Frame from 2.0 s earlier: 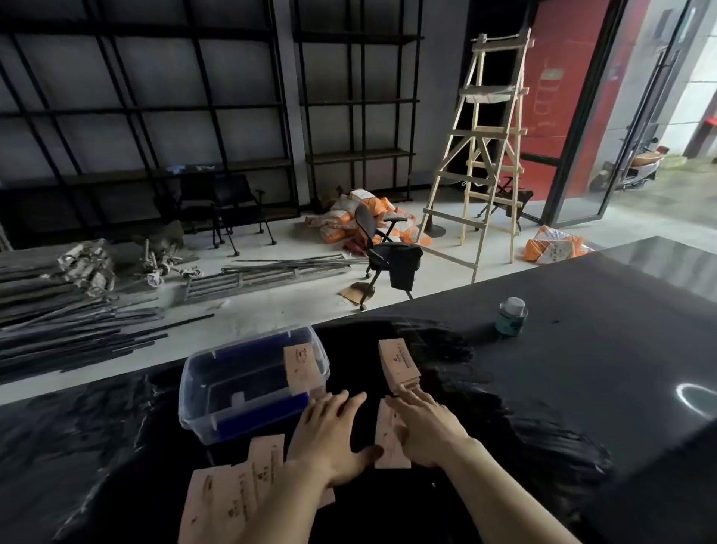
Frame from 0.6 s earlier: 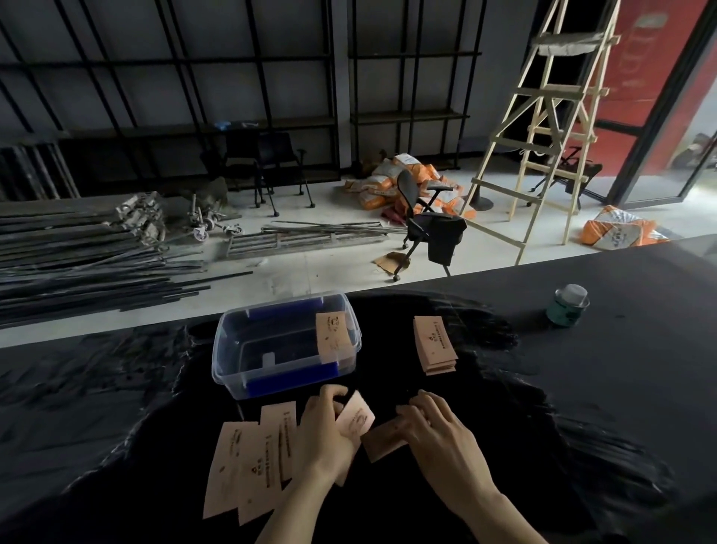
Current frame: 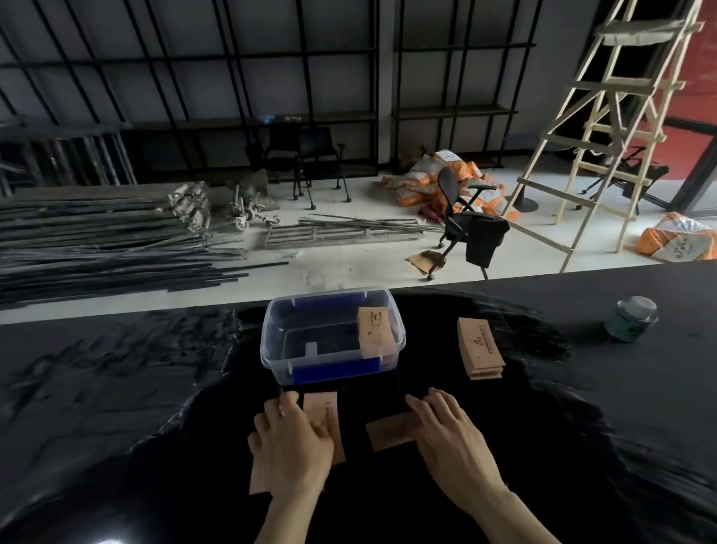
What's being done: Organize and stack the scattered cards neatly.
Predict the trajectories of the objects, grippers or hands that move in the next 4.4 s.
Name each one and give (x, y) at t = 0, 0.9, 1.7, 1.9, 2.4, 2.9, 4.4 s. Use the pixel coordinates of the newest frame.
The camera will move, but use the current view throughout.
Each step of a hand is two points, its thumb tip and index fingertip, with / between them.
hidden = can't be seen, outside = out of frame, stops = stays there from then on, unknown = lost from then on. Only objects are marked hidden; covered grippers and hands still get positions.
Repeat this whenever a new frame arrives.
stack of brown cards: (393, 431) (380, 425) (378, 415) (361, 424) (353, 419) (368, 412) (477, 343)
small pile of brown cards: (479, 348) (479, 348) (479, 348) (479, 348) (479, 348) (479, 348) (483, 383)
brown printed card: (324, 424) (347, 432) hidden hidden hidden hidden hidden
brown printed card: (260, 469) (260, 469) (260, 469) (260, 469) (335, 402) hidden hidden
left hand: (319, 418)/(299, 397) (338, 391)/(338, 380) (365, 402)/(379, 387) (321, 395)/(316, 379) (336, 403)/(341, 382) (360, 425)/(374, 390) (478, 365)/(467, 351)
right hand: (416, 432)/(407, 394) (401, 425)/(394, 395) (387, 434)/(382, 368) (381, 427)/(374, 385) (375, 420)/(369, 378) (376, 419)/(373, 375) (479, 364)/(487, 350)

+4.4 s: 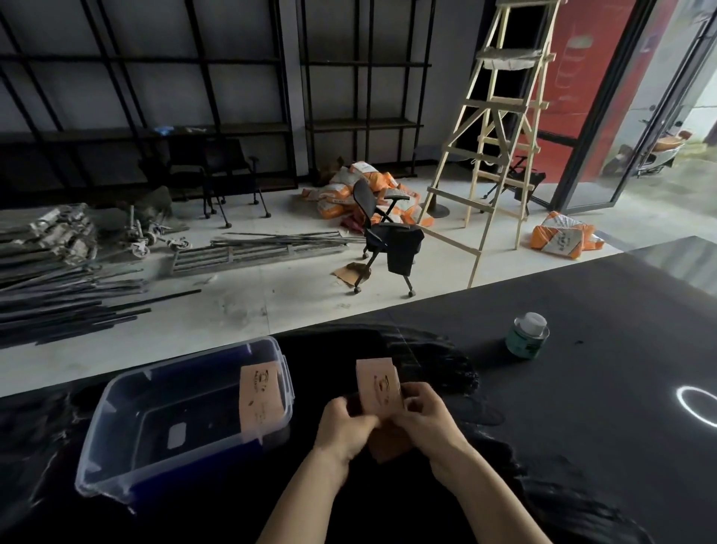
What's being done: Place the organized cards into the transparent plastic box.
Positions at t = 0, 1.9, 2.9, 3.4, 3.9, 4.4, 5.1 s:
stack of brown cards: (380, 393) hidden outside outside (146, 486) (82, 470) (184, 484)
transparent plastic box: (188, 421) (188, 421) (188, 421) (188, 421) (188, 421) (203, 403) (223, 474)

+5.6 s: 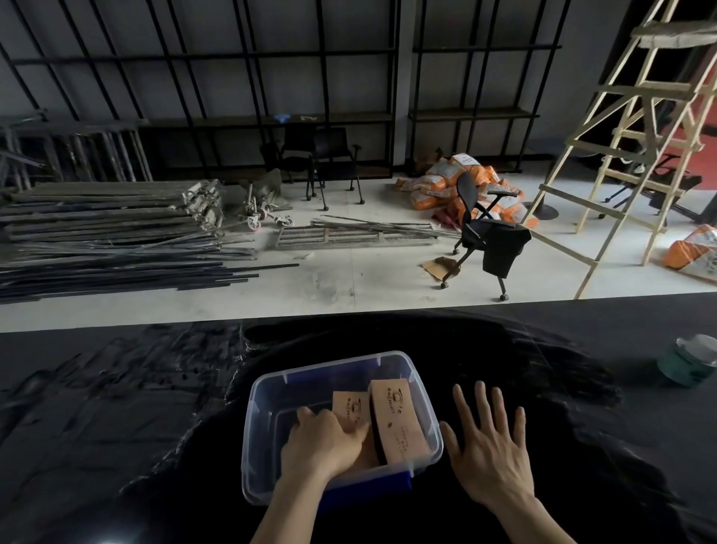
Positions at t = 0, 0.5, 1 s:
stack of brown cards: (354, 426) (374, 414) (381, 411)
left hand: (369, 417)/(342, 426) (383, 408)/(361, 406) (387, 412)/(369, 406)
right hand: (446, 421)/(463, 384) (437, 433)/(463, 383) (432, 438)/(462, 384)

